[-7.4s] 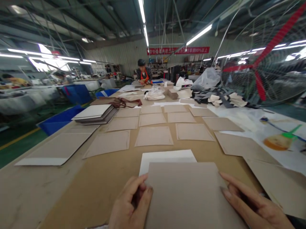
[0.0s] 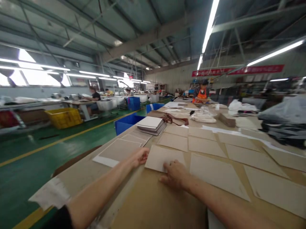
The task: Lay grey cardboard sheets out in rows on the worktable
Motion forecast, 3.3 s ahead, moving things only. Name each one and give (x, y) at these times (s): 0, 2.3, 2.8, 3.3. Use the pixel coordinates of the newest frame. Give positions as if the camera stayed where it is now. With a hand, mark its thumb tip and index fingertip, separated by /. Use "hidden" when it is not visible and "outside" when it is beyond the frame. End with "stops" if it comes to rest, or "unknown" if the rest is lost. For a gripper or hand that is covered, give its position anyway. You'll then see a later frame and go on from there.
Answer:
grey cardboard sheet: (165, 159) hidden outside outside

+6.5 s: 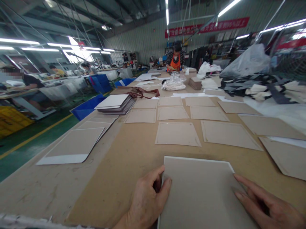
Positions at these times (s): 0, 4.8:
grey cardboard sheet: (203, 194) (62, 156)

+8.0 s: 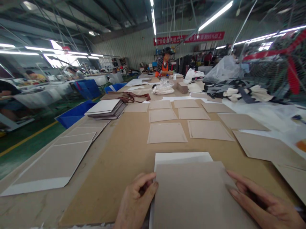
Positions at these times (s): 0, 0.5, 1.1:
grey cardboard sheet: (196, 196) (191, 186) (189, 184)
left hand: (157, 184)/(159, 176) (156, 170)/(159, 163) (156, 170)/(158, 163)
right hand: (234, 190)/(229, 175) (218, 171)/(218, 164) (217, 173)/(215, 163)

